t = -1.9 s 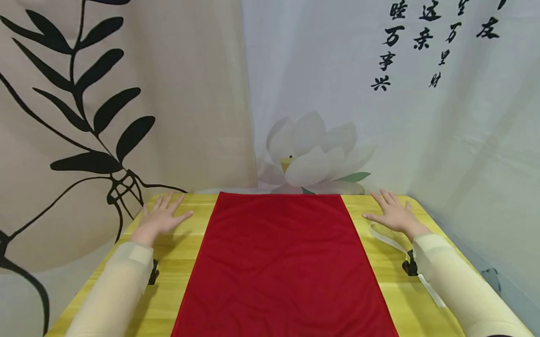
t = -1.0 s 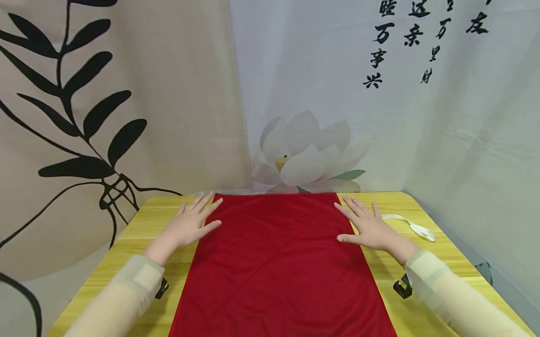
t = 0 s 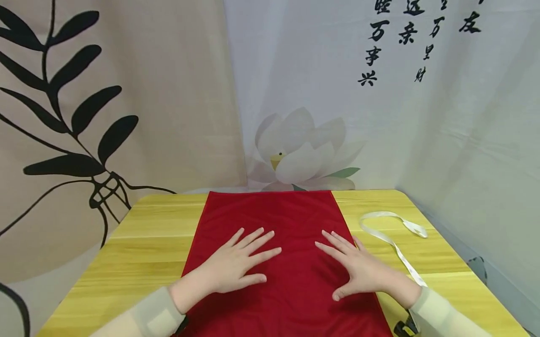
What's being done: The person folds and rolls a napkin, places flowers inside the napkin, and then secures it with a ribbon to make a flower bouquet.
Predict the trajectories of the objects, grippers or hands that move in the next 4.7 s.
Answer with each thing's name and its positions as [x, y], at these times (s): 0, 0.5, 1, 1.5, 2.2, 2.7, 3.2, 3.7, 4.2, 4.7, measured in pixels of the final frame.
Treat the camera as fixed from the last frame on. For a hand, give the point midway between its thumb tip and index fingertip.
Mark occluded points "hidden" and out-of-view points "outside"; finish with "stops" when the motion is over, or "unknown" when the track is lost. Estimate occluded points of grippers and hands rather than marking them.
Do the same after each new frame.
right hand: [319, 269] [326, 299] [347, 328] [355, 329] [361, 314] [359, 303] [349, 289] [348, 288] [348, 266] [345, 253]

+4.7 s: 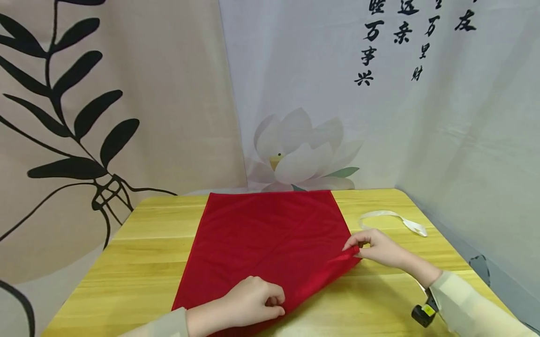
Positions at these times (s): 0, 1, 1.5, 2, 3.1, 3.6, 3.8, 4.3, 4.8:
red cloth napkin: [270, 253] [269, 251] [268, 250] [266, 249] [263, 247] [258, 245] [256, 244] [252, 242] [250, 242]
left hand: [277, 311] [272, 299] [266, 289] [263, 278] [244, 258] [232, 249] [228, 248] [224, 245] [221, 244]
right hand: [343, 252] [329, 225] [322, 216] [313, 207] [290, 192] [276, 185] [270, 183] [264, 182] [259, 181]

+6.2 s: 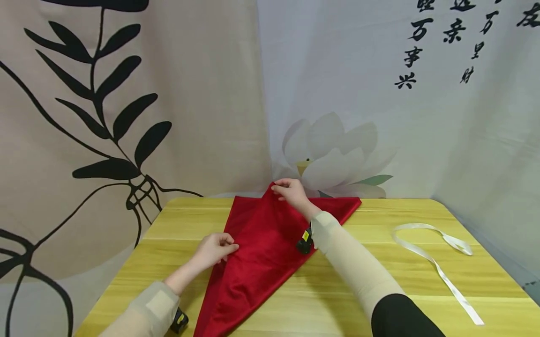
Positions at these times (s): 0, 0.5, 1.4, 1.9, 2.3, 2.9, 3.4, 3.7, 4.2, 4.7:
left hand: [232, 248] [225, 246] [222, 245] [222, 244] [222, 244] [219, 246] stops
right hand: [267, 186] [260, 187] [258, 190] [256, 190] [255, 190] [254, 192] [252, 190] [251, 191] [250, 193] [246, 198]

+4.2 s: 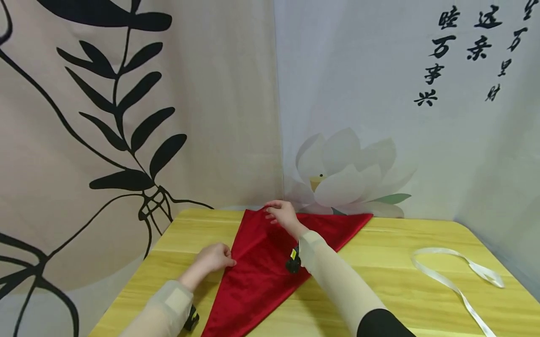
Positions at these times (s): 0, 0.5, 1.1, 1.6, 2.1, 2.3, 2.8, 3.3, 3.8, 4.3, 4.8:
right hand: [262, 206] [257, 212] [252, 216] [251, 218] [250, 216] [249, 216] [249, 215] [247, 215] [250, 213] [254, 222] [250, 270]

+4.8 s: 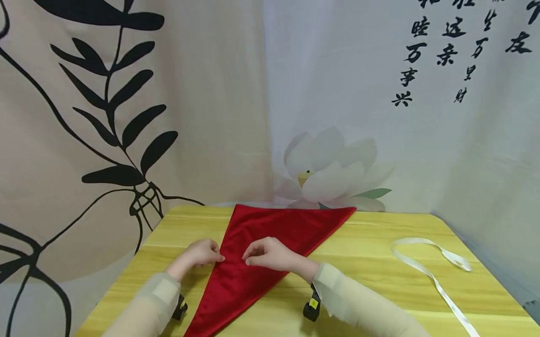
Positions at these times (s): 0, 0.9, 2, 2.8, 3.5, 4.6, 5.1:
red cloth napkin: [266, 234] [266, 234] [255, 252] [255, 250] [254, 249] stops
left hand: [215, 259] [202, 294] [196, 313] [197, 314] [194, 316] [204, 308] [206, 308]
right hand: [240, 260] [205, 334] outside outside [210, 328] [225, 312] [232, 310]

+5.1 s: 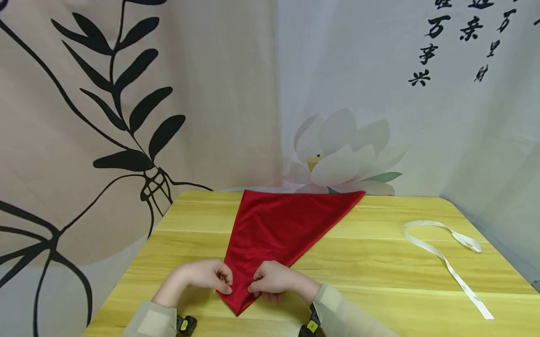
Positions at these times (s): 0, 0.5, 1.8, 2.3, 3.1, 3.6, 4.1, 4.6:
left hand: [222, 291] [222, 291] [221, 290] [218, 293] [227, 282] [239, 265] [250, 252] [257, 248]
right hand: [249, 293] [250, 292] [254, 297] [254, 299] [251, 303] [250, 293] [259, 279] [262, 272]

